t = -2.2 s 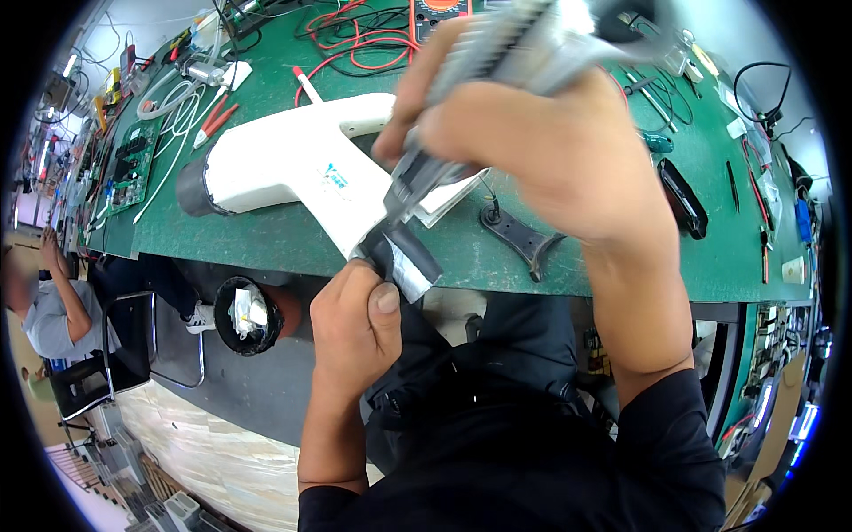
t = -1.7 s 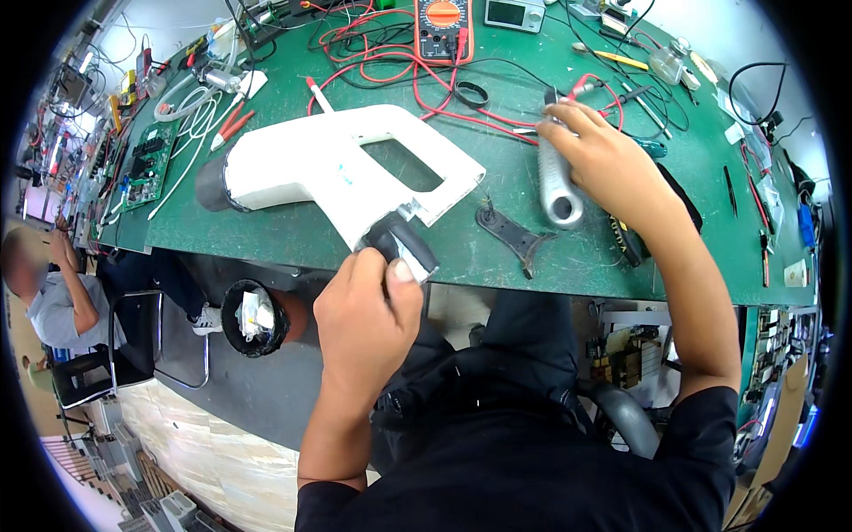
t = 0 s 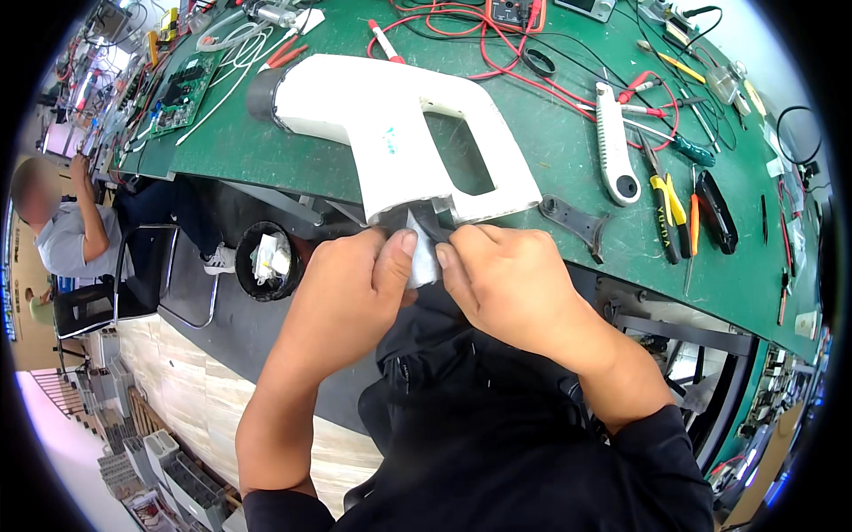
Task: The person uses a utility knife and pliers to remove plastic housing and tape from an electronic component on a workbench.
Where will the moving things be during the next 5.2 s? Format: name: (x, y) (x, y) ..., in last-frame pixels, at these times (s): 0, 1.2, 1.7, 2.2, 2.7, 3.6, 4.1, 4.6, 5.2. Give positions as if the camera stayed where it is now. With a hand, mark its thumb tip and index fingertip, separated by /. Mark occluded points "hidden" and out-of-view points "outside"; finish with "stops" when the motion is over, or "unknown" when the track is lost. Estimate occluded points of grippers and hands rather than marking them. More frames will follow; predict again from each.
white charging gun with black cable stub: (389, 133) (381, 122) (386, 122) (441, 162) (419, 202) (436, 159) (443, 150) stops
silver utility knife: (612, 144) (612, 144) (612, 144) (612, 144) (612, 144) (612, 144) (612, 144) (612, 144) (603, 107)
left hand: (410, 235)/(397, 273) (379, 125)/(379, 172) (415, 129)/(432, 144) (303, 196)/(335, 181) (204, 213)/(274, 134) (384, 179)/(412, 198) (487, 294)/(478, 281) (483, 289)/(487, 270) (490, 278)/(499, 272)
right hand: (439, 259)/(467, 264) (403, 207)/(383, 245) (423, 229)/(408, 254) (525, 331)/(469, 319) (525, 356)/(471, 340) (466, 288)/(431, 305) (501, 303)/(457, 331) (626, 154)/(645, 135) (603, 128)/(622, 123)

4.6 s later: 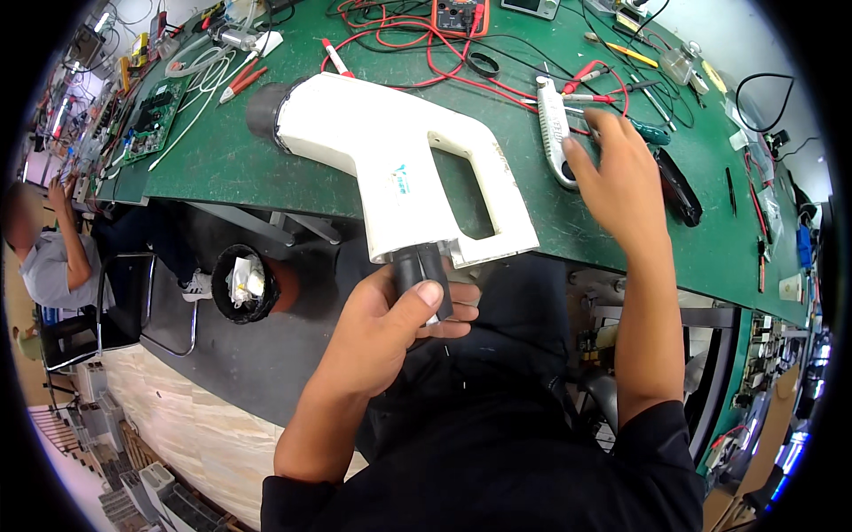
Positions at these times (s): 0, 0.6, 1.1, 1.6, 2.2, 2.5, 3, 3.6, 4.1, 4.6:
silver utility knife: (554, 130) (548, 99) (591, 285) (516, 268) (481, 254) (477, 250) (484, 252) (485, 254) (486, 258) (471, 276)
left hand: (436, 280)/(444, 265) (442, 270)/(455, 266) (452, 271)/(464, 270) (454, 271)/(465, 272) (457, 271)/(466, 277) (457, 273)/(467, 279) (456, 269)/(469, 276) (464, 278)/(451, 306) (454, 278)/(453, 302) (450, 276)/(445, 300)
right hand: (573, 140)/(592, 120) (552, 120)/(572, 113) (591, 306)/(588, 232) (565, 286)/(540, 225) (552, 256)/(529, 215) (551, 247)/(530, 210) (554, 257)/(544, 229) (547, 266)/(541, 236) (548, 275)/(543, 246) (529, 302)/(537, 288)

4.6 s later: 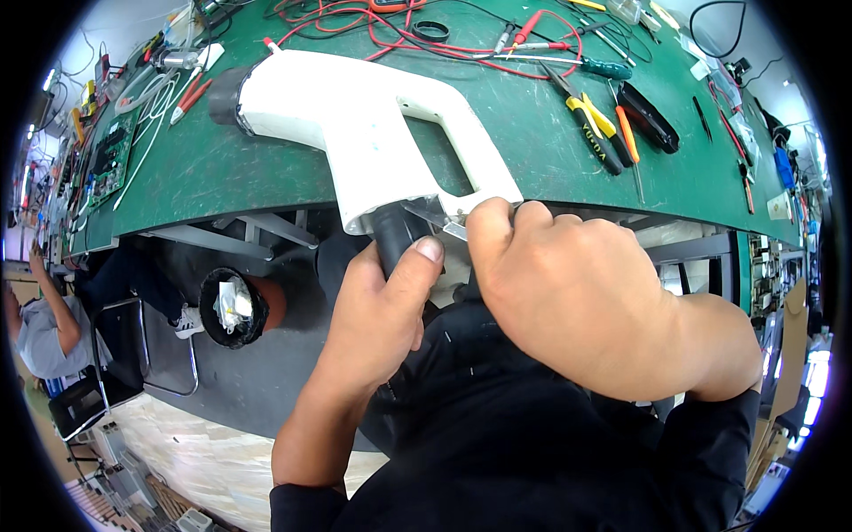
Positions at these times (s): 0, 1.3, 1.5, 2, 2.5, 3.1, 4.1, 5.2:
silver utility knife: (455, 227) (428, 237) (427, 238) (429, 256) (442, 240) (444, 237) (465, 248) (448, 242)
left hand: (433, 239)/(433, 268) (394, 255)/(396, 289) (394, 255)/(395, 291) (388, 258)/(381, 261) (413, 254)/(395, 247) (412, 254)/(398, 247) (413, 261)/(401, 287) (419, 262)/(400, 283)
right hand: (524, 251)/(530, 233) (479, 260)/(489, 244) (472, 262)/(483, 246) (452, 280)/(467, 273) (481, 265)/(488, 255) (487, 261)/(496, 254) (491, 267)/(504, 262) (484, 262)/(496, 261)

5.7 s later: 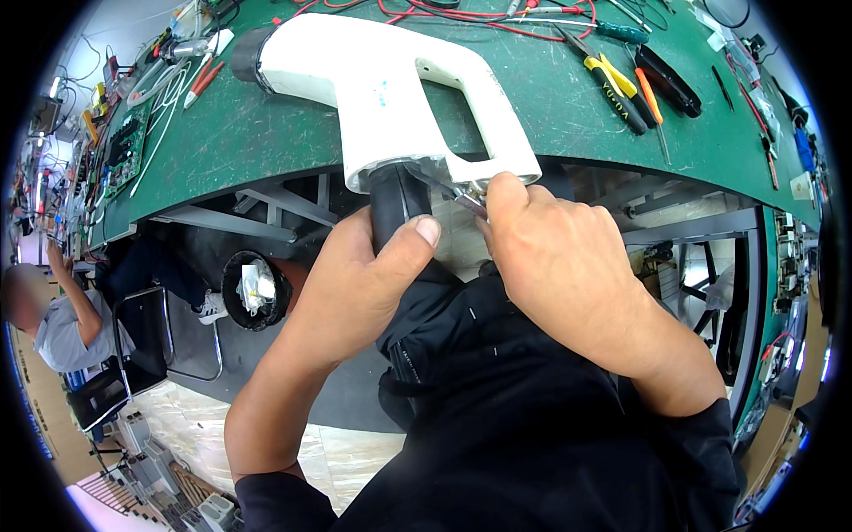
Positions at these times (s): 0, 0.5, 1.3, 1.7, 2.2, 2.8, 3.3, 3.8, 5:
white charging gun with black cable stub: (383, 82) (385, 82) (366, 81) (363, 83) (362, 80) (358, 77) (355, 83) (357, 82) (371, 85)
silver utility knife: (471, 199) (473, 200) (477, 166) (487, 164) (440, 167) (443, 158) (419, 158) (445, 157) (495, 154)
left hand: (438, 215)/(418, 245) (443, 216)/(425, 241) (442, 215)/(440, 247) (444, 212)/(448, 241) (451, 216)/(456, 238) (448, 194)/(476, 205) (455, 183)/(477, 206) (452, 187)/(478, 208) (436, 194)/(475, 204)
right hand: (509, 224)/(520, 221) (511, 225)/(520, 221) (528, 184)/(546, 158) (538, 173)/(551, 147) (523, 146)/(497, 142) (518, 124)/(502, 124) (475, 103)/(457, 123) (505, 93)/(488, 109) (550, 122)/(548, 122)

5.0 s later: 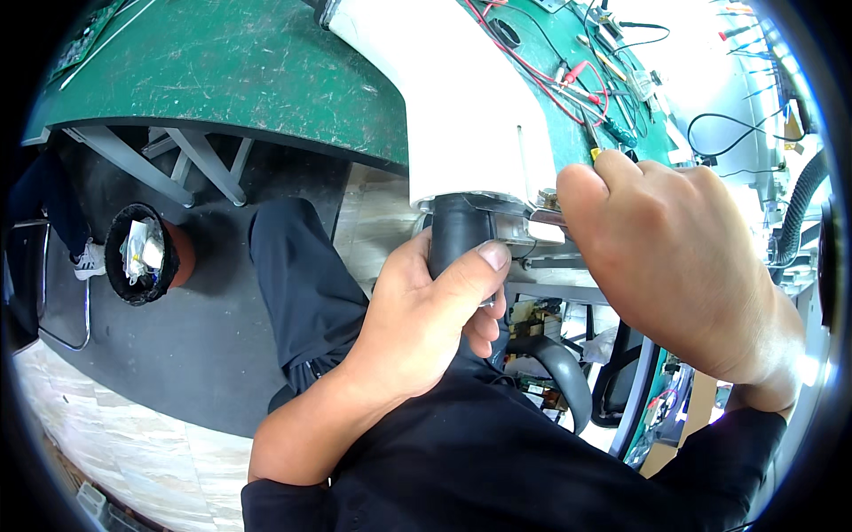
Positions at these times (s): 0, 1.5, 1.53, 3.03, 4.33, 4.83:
silver utility knife: (547, 219) (567, 223) (568, 222) (546, 219) (545, 223) (536, 223)
right hand: (605, 215)/(616, 221) (591, 237)/(610, 227) (593, 238)/(614, 228) (588, 228)/(606, 230) (583, 235)/(600, 234) (578, 240)/(592, 234)

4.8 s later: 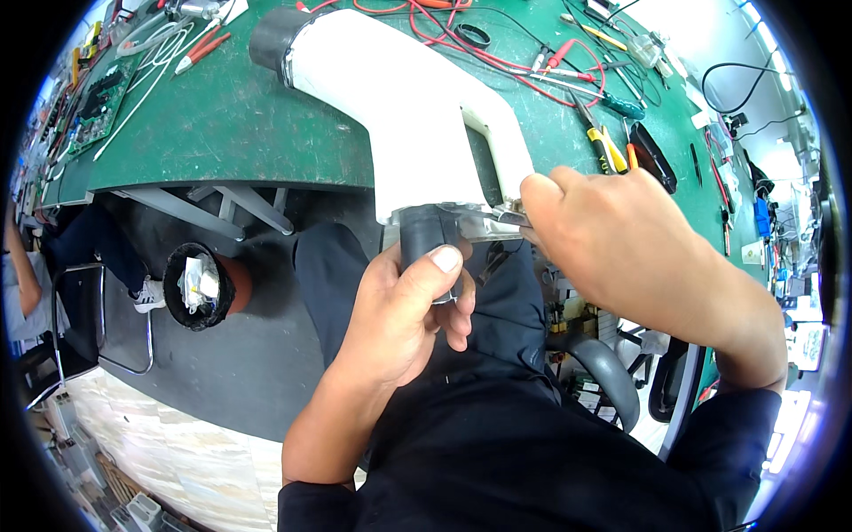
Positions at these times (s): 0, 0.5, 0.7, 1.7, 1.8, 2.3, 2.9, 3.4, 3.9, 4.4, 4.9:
white charging gun with black cable stub: (418, 106) (415, 102) (415, 102) (422, 109) (428, 113) (428, 118) (423, 111) outside (566, 39) (539, 101) (522, 104)
silver utility knife: (511, 219) (513, 226) (499, 223) (477, 233) (480, 236) (441, 252) (454, 267) (567, 267) (621, 205) (642, 228) (621, 197)
left hand: (452, 244)/(464, 252) (460, 269)/(402, 255) (468, 268)/(397, 259) (447, 256)/(426, 276) (451, 254)/(429, 274) (428, 260)/(400, 284) (434, 259)/(394, 261) (471, 93)/(479, 157) (603, 182)/(573, 206) (554, 237)/(517, 236) (548, 244)/(524, 247)
right hand: (561, 230)/(571, 222) (551, 241)/(569, 230) (554, 234)/(563, 224) (530, 273)/(542, 269) (518, 284)/(530, 278) (462, 288)/(476, 285) (459, 292)/(482, 291) (548, 277)/(547, 255) (615, 225)/(634, 208) (623, 227)/(632, 210) (595, 190)/(583, 196)

